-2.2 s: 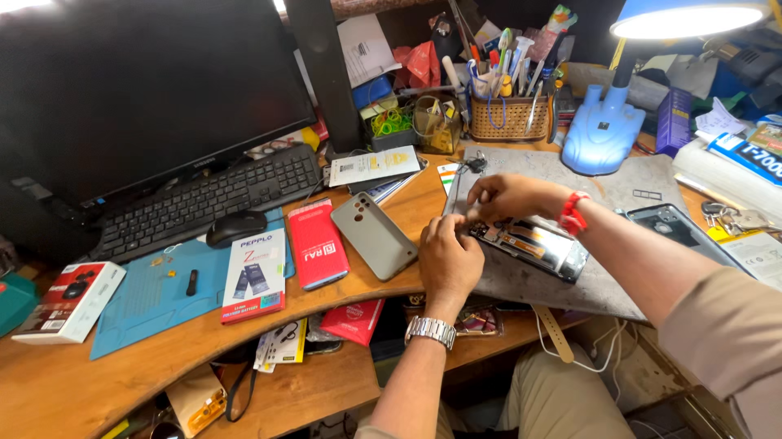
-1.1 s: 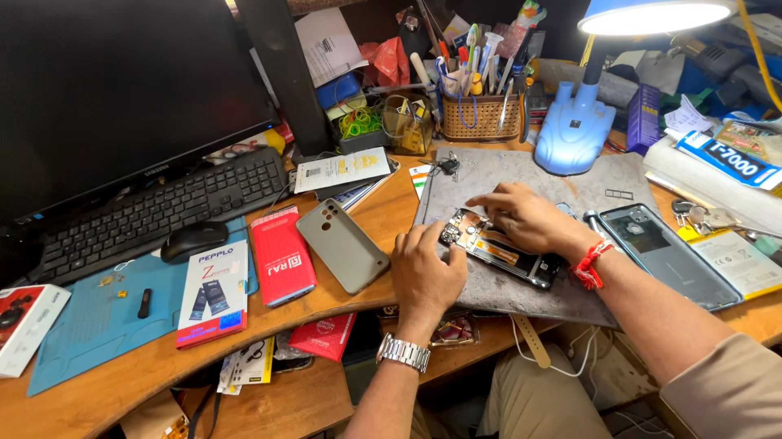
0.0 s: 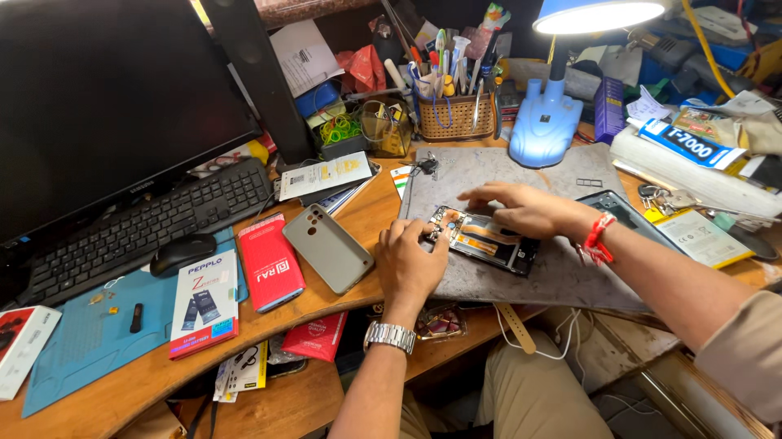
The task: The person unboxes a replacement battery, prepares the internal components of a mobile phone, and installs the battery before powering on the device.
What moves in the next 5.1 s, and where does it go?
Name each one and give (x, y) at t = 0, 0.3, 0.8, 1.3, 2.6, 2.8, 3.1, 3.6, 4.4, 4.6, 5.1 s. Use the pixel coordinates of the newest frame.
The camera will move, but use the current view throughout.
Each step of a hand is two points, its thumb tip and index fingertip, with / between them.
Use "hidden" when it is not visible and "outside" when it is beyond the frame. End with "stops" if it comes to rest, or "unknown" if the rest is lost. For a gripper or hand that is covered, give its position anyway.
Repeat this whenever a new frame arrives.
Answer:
white and red Pepplo battery box: (204, 304) (204, 304) (204, 304) (204, 304) (255, 264) (246, 260) (212, 299) (483, 204) (530, 190) (529, 189) (519, 202)
left hand: (444, 235)/(431, 235) (447, 236)/(431, 236) (440, 232)/(418, 223) (418, 238)/(417, 222) (285, 284)/(219, 273) (272, 287)/(202, 271) (267, 284)/(200, 270) (499, 240)/(442, 189) (520, 238)/(462, 201) (519, 237)/(478, 208) (533, 240)/(529, 230)
right hand: (501, 220)/(461, 197) (490, 236)/(452, 219) (483, 232)/(455, 206) (484, 257)/(443, 235) outside outside (737, 277)/(744, 261) (561, 160)/(533, 153) (577, 190)/(573, 152) (587, 186)/(569, 158) (563, 206)/(558, 165)

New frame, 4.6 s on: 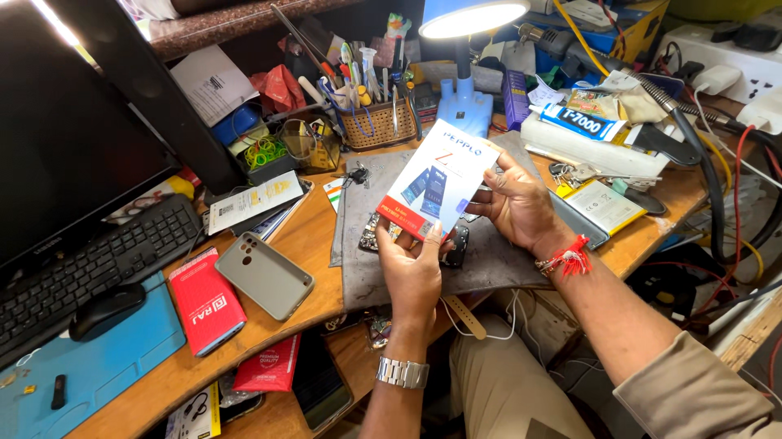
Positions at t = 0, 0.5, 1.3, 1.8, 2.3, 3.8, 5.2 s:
white and red Pepplo battery box: (439, 180) (433, 193) (434, 196) (441, 206) (430, 185) (422, 187) (424, 187)
left hand: (437, 226)/(399, 205) (452, 226)/(448, 218) (455, 226)/(449, 218) (431, 217)/(437, 218) (448, 203)/(440, 202) (437, 210)/(435, 206) (436, 214)/(435, 210)
right hand: (490, 169)/(474, 146) (473, 191)/(466, 153) (471, 195)/(462, 157) (474, 190)/(472, 152) (461, 199)/(457, 186) (455, 198)/(452, 188) (470, 180)/(472, 181)

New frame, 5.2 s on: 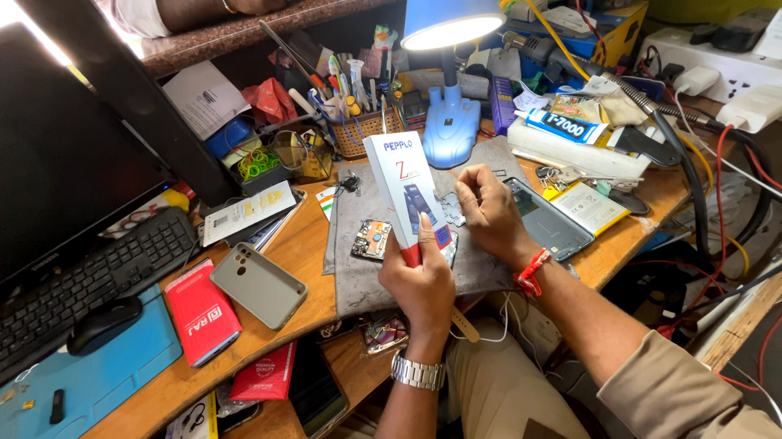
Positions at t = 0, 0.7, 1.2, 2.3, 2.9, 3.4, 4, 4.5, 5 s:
white and red Pepplo battery box: (409, 195) (427, 197) (429, 195) (416, 237) (381, 244) (93, 372) (77, 416) stops
replacement battery with blue label and yellow edges: hidden hidden hidden (430, 229) (420, 227) (501, 212) (449, 288) (460, 273) (445, 279)
clear plastic battery sleeve: hidden hidden hidden (427, 233) (416, 231) (500, 213) (444, 292) (465, 278) (458, 287)
left hand: (424, 221)/(424, 217) (440, 221)/(438, 217) (447, 216)/(392, 203) (425, 251)/(399, 215) (409, 266)/(364, 228) (110, 355)/(83, 359) (413, 286)/(402, 264) (453, 293)/(436, 268) (401, 273)/(408, 265)
right hand: (459, 186)/(462, 187) (456, 196)/(459, 200) (473, 179)/(474, 183) (456, 181)/(445, 174) (432, 241)/(423, 208) (520, 196)/(502, 193) (477, 305)/(458, 271) (500, 293)/(496, 281) (500, 285)/(488, 257)

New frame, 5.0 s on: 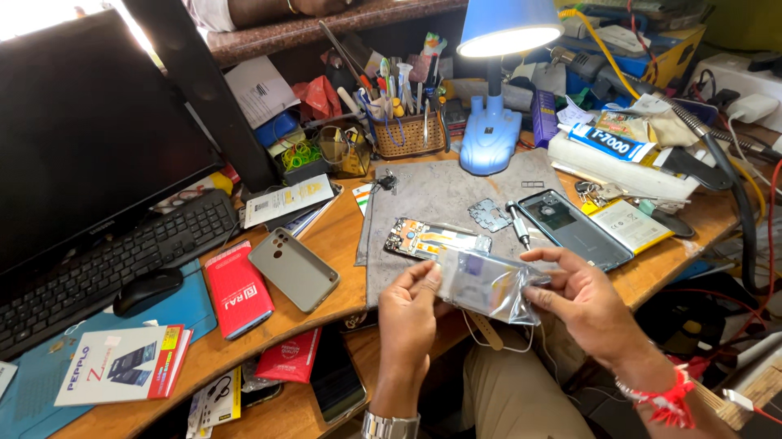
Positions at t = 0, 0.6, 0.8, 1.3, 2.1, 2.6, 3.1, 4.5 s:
replacement battery with blue label and yellow edges: (477, 280) (467, 268) (478, 277) (478, 283) (476, 281) stops
clear plastic battery sleeve: (492, 287) (599, 218) stops
left hand: (434, 270)/(441, 264) (437, 269)/(438, 260) (452, 276)/(450, 264) (456, 280)/(457, 259) stops
right hand: (532, 292)/(522, 263) (515, 246)/(520, 230) (470, 264)/(475, 246) (479, 259)/(476, 250) (475, 252)/(477, 247) (472, 253)/(478, 246) stops

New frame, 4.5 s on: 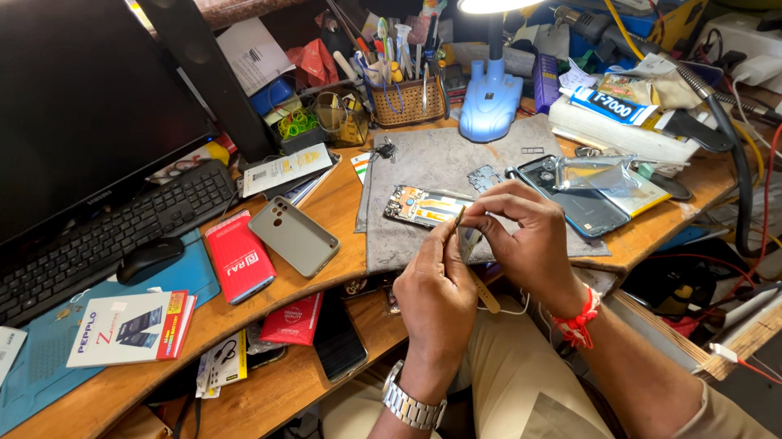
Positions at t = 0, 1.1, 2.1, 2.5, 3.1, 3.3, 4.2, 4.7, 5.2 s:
replacement battery with blue label and yellow edges: (467, 239) (465, 243) (443, 256) (446, 251) (455, 252) (467, 262) (484, 196) (444, 202) (443, 207)
clear plastic battery sleeve: (596, 174) (596, 174) (583, 167) (583, 132) (596, 167) stops
left hand: (453, 237)/(451, 219) (451, 232)/(448, 213) (416, 247)/(414, 240) (418, 243)/(417, 236) (421, 242)/(427, 234) (433, 256)/(438, 248) (447, 251)/(431, 216) (453, 251)/(448, 226) (453, 250)/(449, 227)
right hand: (466, 216)/(471, 206) (471, 224)/(477, 222) (589, 171)/(592, 170) (584, 154)/(596, 156) (593, 145)/(603, 134) (503, 246)/(502, 217) (493, 196)/(486, 188) (451, 195)/(452, 187) (449, 202)/(450, 193)

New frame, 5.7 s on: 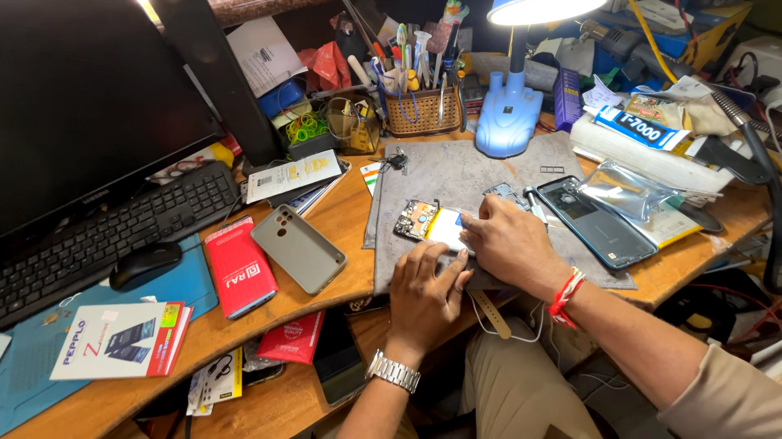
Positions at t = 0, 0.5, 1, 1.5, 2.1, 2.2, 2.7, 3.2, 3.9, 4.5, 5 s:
left hand: (468, 274)/(463, 252) (434, 230)/(421, 203) (434, 234)/(424, 209) stops
right hand: (463, 236)/(463, 222) (448, 205)/(444, 197) (442, 216)/(440, 212) (437, 216)/(435, 212) (439, 218)/(434, 215) (442, 222)/(433, 215) (446, 222)/(434, 218) (451, 229)/(444, 222) (458, 221)/(434, 217) (460, 224)/(435, 215) (450, 226)/(432, 217)

